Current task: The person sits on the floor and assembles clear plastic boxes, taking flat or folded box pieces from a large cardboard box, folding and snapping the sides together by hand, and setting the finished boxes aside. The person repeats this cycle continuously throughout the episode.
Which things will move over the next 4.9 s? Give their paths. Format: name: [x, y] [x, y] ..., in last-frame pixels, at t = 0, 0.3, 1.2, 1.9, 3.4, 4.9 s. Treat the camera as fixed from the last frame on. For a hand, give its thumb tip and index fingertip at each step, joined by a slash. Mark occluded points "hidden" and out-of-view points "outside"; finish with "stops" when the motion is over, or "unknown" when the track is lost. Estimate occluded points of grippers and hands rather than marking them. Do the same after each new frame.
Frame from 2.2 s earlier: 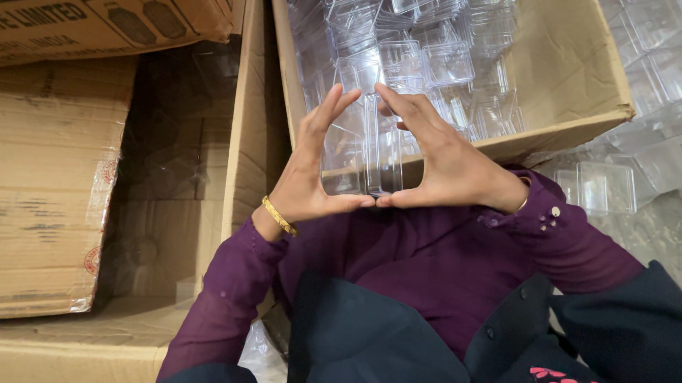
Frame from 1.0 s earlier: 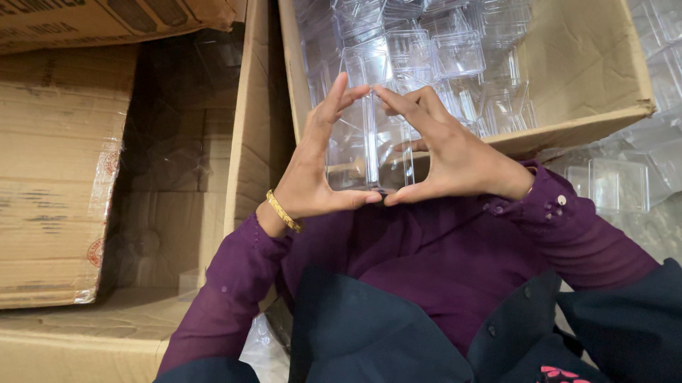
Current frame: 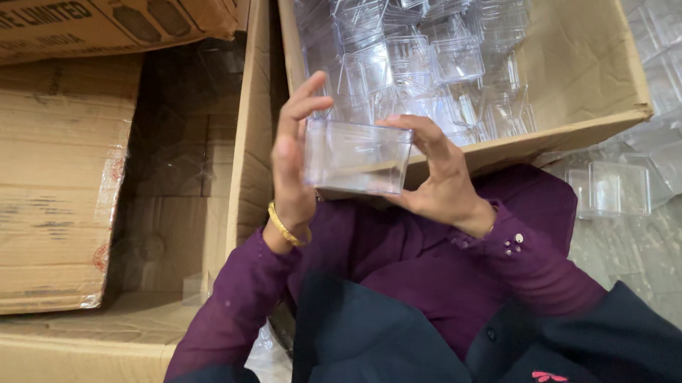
clear plastic box with lid: [357, 157] [348, 168] [665, 180] [636, 183] hidden hidden
left hand: [283, 138]/[327, 109] [265, 159]/[323, 133] [331, 143]/[335, 139] [328, 149]/[333, 148] [207, 174]/[201, 179] [266, 121]/[256, 112]
right hand: [371, 191]/[392, 123] [363, 204]/[387, 137] [617, 183]/outside [595, 186]/[663, 165] [381, 170]/[361, 154] [381, 167]/[365, 152]

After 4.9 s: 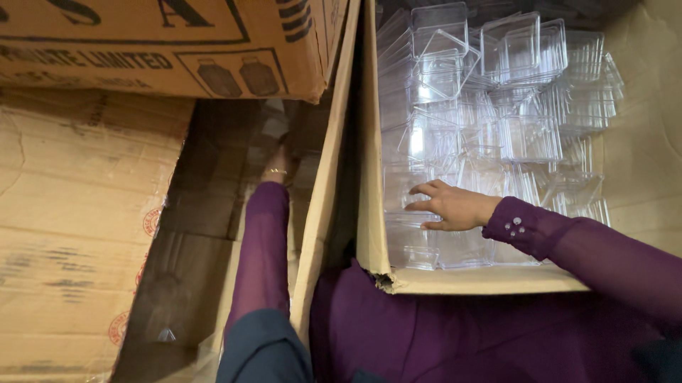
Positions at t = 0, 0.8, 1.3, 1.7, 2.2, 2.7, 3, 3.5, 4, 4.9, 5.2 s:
clear plastic box base: hidden [412, 270] [418, 245] [419, 241] [429, 253] [418, 247] [420, 248] [419, 242] [420, 245] [426, 252] [432, 250]
clear plastic lid: hidden hidden [525, 133] [440, 228] [464, 231] [460, 243] [453, 245] [447, 238] [449, 242] [427, 217] [436, 215]
clear plastic box base: hidden [341, 345] [471, 312] stops
clear plastic box base: hidden [341, 293] [517, 315] stops
left hand: [301, 156]/[291, 144] [280, 291]/[393, 269] [356, 211]/[367, 156] [377, 238]/[361, 156] [430, 308]/[412, 182] [434, 322]/[428, 187] [439, 325]/[431, 190] [438, 319]/[423, 186] [446, 321]/[430, 194] [376, 205]/[383, 178] [398, 215]/[396, 173]
right hand: [423, 229]/[406, 208] [435, 187]/[423, 178] [524, 158]/[508, 129] [432, 277]/[447, 214] [448, 272]/[472, 240] [437, 302]/[481, 186] [437, 301]/[465, 190] [430, 305]/[454, 185] [432, 307]/[456, 191] [411, 267]/[449, 221] [427, 290]/[446, 229]

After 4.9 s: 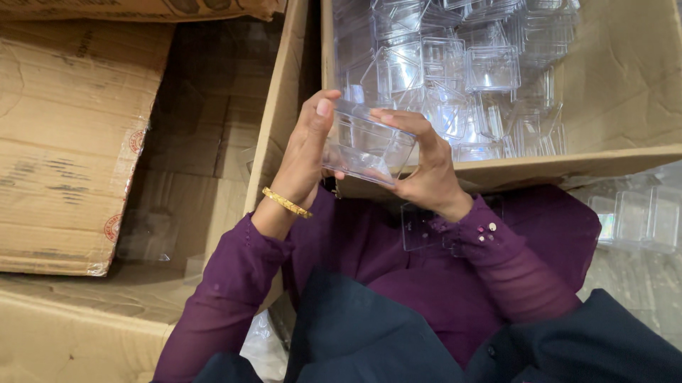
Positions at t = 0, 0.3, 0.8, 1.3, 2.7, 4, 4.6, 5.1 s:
clear plastic box base: [365, 147] [366, 140] outside outside hidden outside stops
clear plastic lid: [373, 123] [376, 116] outside outside hidden hidden hidden hidden
clear plastic box base: [426, 227] [426, 227] [426, 227] [427, 228] [365, 169] [373, 153] [376, 158] [377, 160]
left hand: [319, 103]/[338, 95] [336, 108]/[345, 84] [446, 227]/[457, 192] [423, 259]/[436, 210] [368, 210]/[344, 99] [385, 214]/[367, 88] [389, 215]/[355, 88] [391, 220]/[363, 89]
right hand: [365, 175]/[388, 121] [375, 190]/[383, 125] [656, 212]/outside [655, 217]/outside [466, 126]/[476, 110] [402, 204]/[408, 80] [405, 217]/[402, 98] [407, 220]/[411, 100]

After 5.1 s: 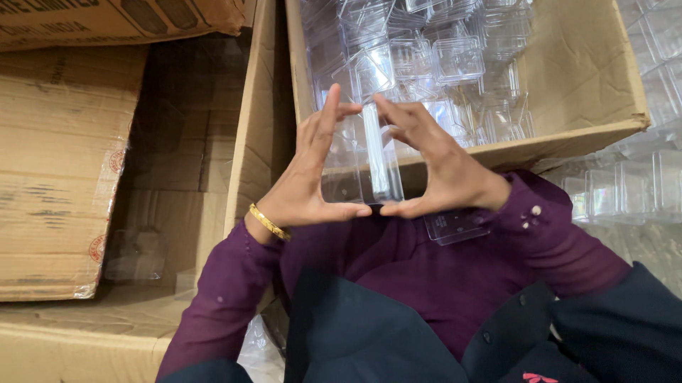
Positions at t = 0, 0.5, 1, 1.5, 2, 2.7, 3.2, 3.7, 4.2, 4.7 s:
clear plastic box base: [350, 157] [347, 157] [349, 157] [354, 159] [350, 153] [359, 143] [343, 147] [344, 151] stops
clear plastic lid: [380, 152] [380, 152] [379, 153] [383, 155] [378, 147] [386, 136] [377, 146] stops
left hand: [370, 215]/[330, 91] [369, 213]/[323, 91] [374, 215]/[349, 99] [379, 215]/[354, 103] [377, 211]/[349, 98] [383, 188]/[355, 103] [363, 205]/[327, 86] [374, 215]/[348, 96] [381, 217]/[350, 98] [382, 207]/[343, 93]
right hand: [386, 214]/[376, 98] [389, 211]/[369, 103] [388, 214]/[365, 104] [388, 214]/[364, 107] [382, 210]/[369, 95] [382, 175]/[397, 76] [378, 208]/[367, 96] [380, 215]/[365, 99] [384, 211]/[365, 102] [385, 205]/[366, 99]

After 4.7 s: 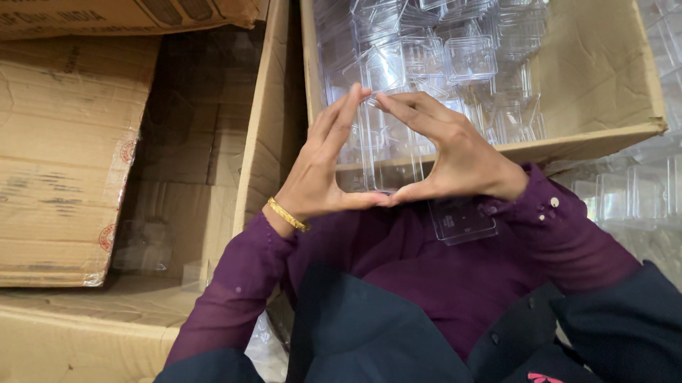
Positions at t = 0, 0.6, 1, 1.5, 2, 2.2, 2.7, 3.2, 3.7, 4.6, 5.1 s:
clear plastic box base: [360, 149] [342, 171] [363, 163] [362, 163] [351, 156] [353, 156] [559, 180] outside outside hidden hidden
clear plastic lid: [389, 147] [361, 150] [379, 145] [370, 144] [358, 135] [360, 135] [570, 171] outside outside hidden hidden
clear plastic box base: [464, 218] [464, 218] [464, 218] [464, 218] [464, 218] [464, 218] [464, 218] [446, 214] [461, 222] [359, 145] [343, 149]
clear plastic lid: hidden hidden hidden hidden hidden hidden hidden hidden hidden [396, 111] [378, 145]
left hand: [391, 205]/[357, 89] [306, 132]/[305, 62] [296, 108]/[317, 72] [305, 125]/[344, 114] [289, 121]/[330, 113] [292, 120]/[334, 110] [443, 180]/[455, 142] [438, 251]/[450, 216] [427, 245]/[451, 237] [337, 189]/[318, 135] [351, 192]/[318, 89]
right hand: [395, 203]/[380, 95] [396, 196]/[357, 146] [390, 174]/[345, 105] [383, 132]/[347, 119] [353, 190]/[381, 126] [354, 196]/[381, 128] [549, 203]/[593, 147] [681, 203]/outside outside [406, 98]/[395, 91] [386, 183]/[385, 120]

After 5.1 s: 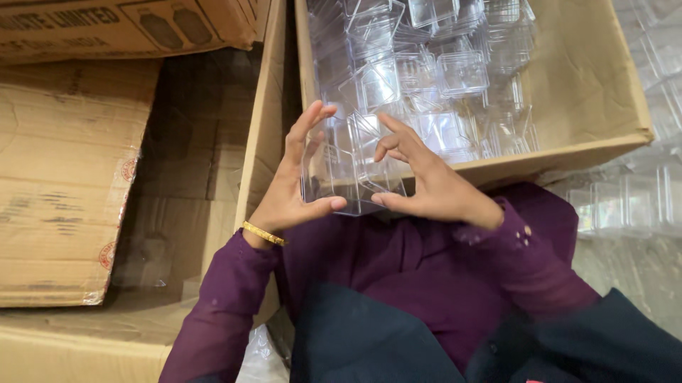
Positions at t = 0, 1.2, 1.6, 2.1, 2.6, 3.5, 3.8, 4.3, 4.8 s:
clear plastic box base: [339, 165] [348, 173] [347, 173] [352, 176] [352, 173] [346, 166] [349, 170] [515, 171] outside
clear plastic lid: [373, 160] [382, 170] [381, 170] [384, 174] [380, 170] [353, 145] [355, 150] [528, 161] outside
left hand: [347, 206]/[313, 107] [372, 228]/[340, 108] [370, 229]/[335, 110] [374, 232]/[337, 111] [378, 229]/[339, 110] [302, 132]/[322, 124] [304, 134]/[321, 131] [356, 193]/[356, 145] [341, 190]/[332, 178]
right hand: [382, 197]/[379, 135] [384, 226]/[368, 121] [383, 227]/[372, 120] [388, 229]/[371, 126] [387, 225]/[371, 123] [352, 192]/[367, 134] [352, 197]/[366, 138] [506, 195]/[562, 143] outside

